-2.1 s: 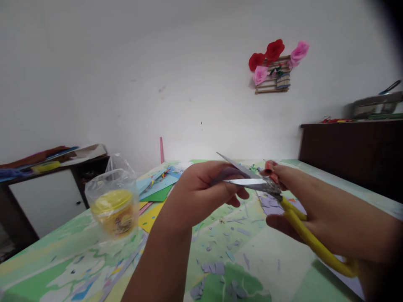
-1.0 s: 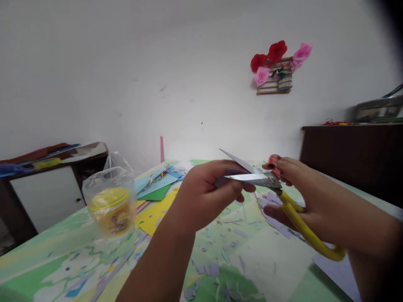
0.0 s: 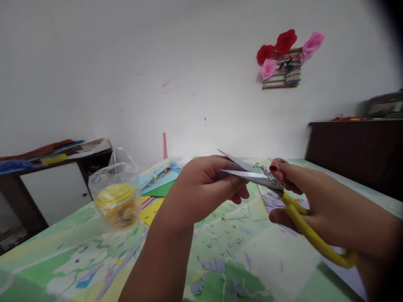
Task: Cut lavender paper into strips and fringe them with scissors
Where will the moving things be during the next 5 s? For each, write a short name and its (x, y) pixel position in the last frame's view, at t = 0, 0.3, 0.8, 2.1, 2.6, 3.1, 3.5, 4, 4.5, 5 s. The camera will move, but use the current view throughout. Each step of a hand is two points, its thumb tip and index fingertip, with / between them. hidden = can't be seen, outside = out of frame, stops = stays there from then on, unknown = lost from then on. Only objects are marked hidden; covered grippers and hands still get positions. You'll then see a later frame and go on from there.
yellow-handled scissors: (284, 195) (283, 196) (287, 191) (277, 195) (274, 195) (279, 189) (265, 232) (269, 255) (266, 260) (266, 260)
small lavender paper strip: (225, 176) (227, 181) (230, 183) (223, 171) (214, 183) (225, 181) (227, 224) (229, 232) stops
left hand: (245, 180)/(253, 187) (247, 181)/(247, 191) (255, 183)/(252, 190) (238, 175)/(242, 189) (236, 187)/(239, 193) (237, 182)/(245, 182) (244, 217)/(244, 223) (238, 235)/(238, 243) (233, 243)/(234, 254) (231, 245)/(232, 253)
right hand: (265, 210)/(269, 189) (262, 210)/(278, 195) (267, 205)/(279, 188) (260, 211)/(263, 192) (256, 213)/(271, 196) (264, 201)/(272, 188) (261, 251)/(258, 224) (264, 271)/(263, 252) (264, 278)/(259, 256) (259, 272)/(256, 253)

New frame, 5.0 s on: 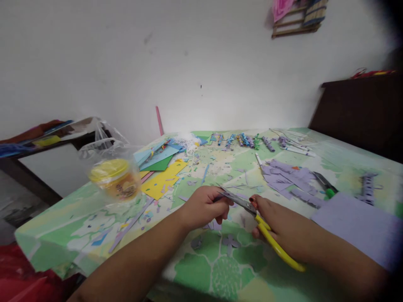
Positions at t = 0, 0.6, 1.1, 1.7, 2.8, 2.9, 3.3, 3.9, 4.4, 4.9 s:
small lavender paper strip: (222, 198) (217, 207) (222, 196) (221, 199) (218, 198) (218, 198) (220, 199) (218, 201) (216, 204) (221, 197)
right hand: (252, 227)/(250, 213) (254, 226)/(250, 210) (254, 230)/(250, 210) (253, 236)/(249, 214) (255, 232)/(250, 209) (255, 231)/(251, 209) (253, 237)/(248, 216) (250, 232)/(249, 216) (252, 230)/(248, 210) (254, 235)/(251, 215)

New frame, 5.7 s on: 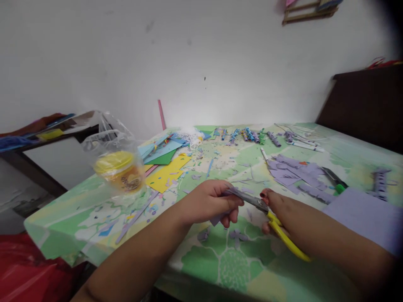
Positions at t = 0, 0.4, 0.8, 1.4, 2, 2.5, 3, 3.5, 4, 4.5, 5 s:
small lavender paper strip: (225, 200) (227, 195) (234, 194) (236, 194) (232, 198) (234, 196) (233, 198) (227, 200) (228, 188) (229, 191) (232, 197)
left hand: (241, 203)/(239, 207) (240, 196)/(239, 202) (243, 201)/(238, 218) (240, 203)/(238, 216) (236, 205)/(236, 220) (240, 204)/(237, 220) (238, 202)/(235, 219) (242, 202)/(240, 207) (237, 198)/(236, 202) (237, 200)/(236, 213) (236, 204)/(235, 221)
right hand: (263, 221)/(259, 210) (267, 219)/(264, 201) (263, 225)/(259, 206) (267, 229)/(261, 203) (266, 232)/(258, 206) (265, 232)/(259, 205) (264, 231)/(260, 210) (264, 222)/(263, 211) (266, 223)/(263, 204) (265, 231)/(263, 209) (266, 231)/(263, 209)

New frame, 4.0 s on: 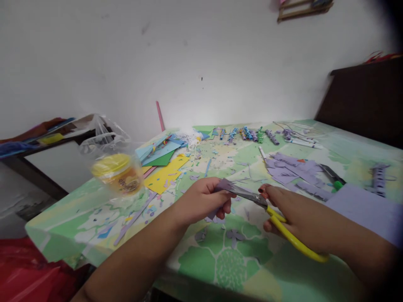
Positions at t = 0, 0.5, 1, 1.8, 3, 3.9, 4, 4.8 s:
yellow-handled scissors: (269, 210) (269, 216) (270, 218) (269, 215) (266, 215) (266, 209) (264, 208) (268, 204)
small lavender paper strip: (224, 188) (224, 191) (227, 196) (220, 201) (225, 192) (219, 206) (218, 204) (217, 189)
left hand: (232, 197)/(231, 201) (232, 199)/(231, 212) (231, 203)/(230, 220) (238, 207)/(233, 213) (227, 206)/(229, 212) (236, 204)/(237, 211) (235, 201)/(236, 207) (230, 183)/(226, 190)
right hand: (263, 221)/(260, 203) (262, 229)/(260, 207) (262, 229)/(260, 208) (259, 223)/(257, 205) (258, 227)/(257, 211) (259, 217)/(256, 202) (258, 216)/(257, 200) (261, 216)/(262, 204)

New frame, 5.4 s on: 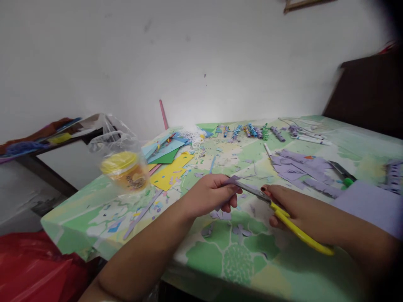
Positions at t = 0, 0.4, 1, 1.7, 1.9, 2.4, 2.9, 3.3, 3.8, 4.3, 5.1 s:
small lavender paper strip: (230, 184) (231, 186) (225, 198) (228, 182) (231, 179) (233, 183) (234, 187) (231, 192) (233, 184) (229, 191) (233, 184)
left hand: (237, 189)/(239, 196) (240, 191)/(238, 203) (242, 196)/(241, 203) (238, 186)/(235, 192) (239, 186)/(236, 193) (237, 190)/(235, 205) (239, 195)/(234, 208) (242, 195)/(239, 203) (239, 189)/(236, 202) (240, 194)/(237, 200) (240, 189)/(235, 204)
right hand: (266, 216)/(265, 207) (265, 219)/(263, 207) (266, 215)/(262, 208) (264, 209)/(268, 199) (266, 210)/(266, 197) (264, 217)/(262, 202) (266, 220)/(263, 209) (265, 215)/(264, 205) (265, 216)/(258, 200) (265, 214)/(262, 205) (265, 220)/(260, 205)

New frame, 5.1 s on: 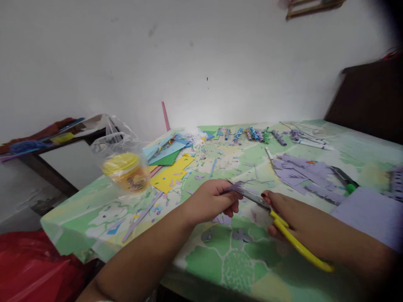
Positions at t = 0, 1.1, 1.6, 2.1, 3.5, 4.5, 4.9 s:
small lavender paper strip: (234, 188) (231, 182) (236, 189) (232, 182) (228, 181) (231, 189) (230, 183)
left hand: (241, 194)/(236, 209) (237, 189)/(234, 200) (242, 200)/(239, 207) (241, 192)/(236, 199) (238, 191)/(235, 196) (243, 195)/(242, 202) (241, 191)/(239, 197)

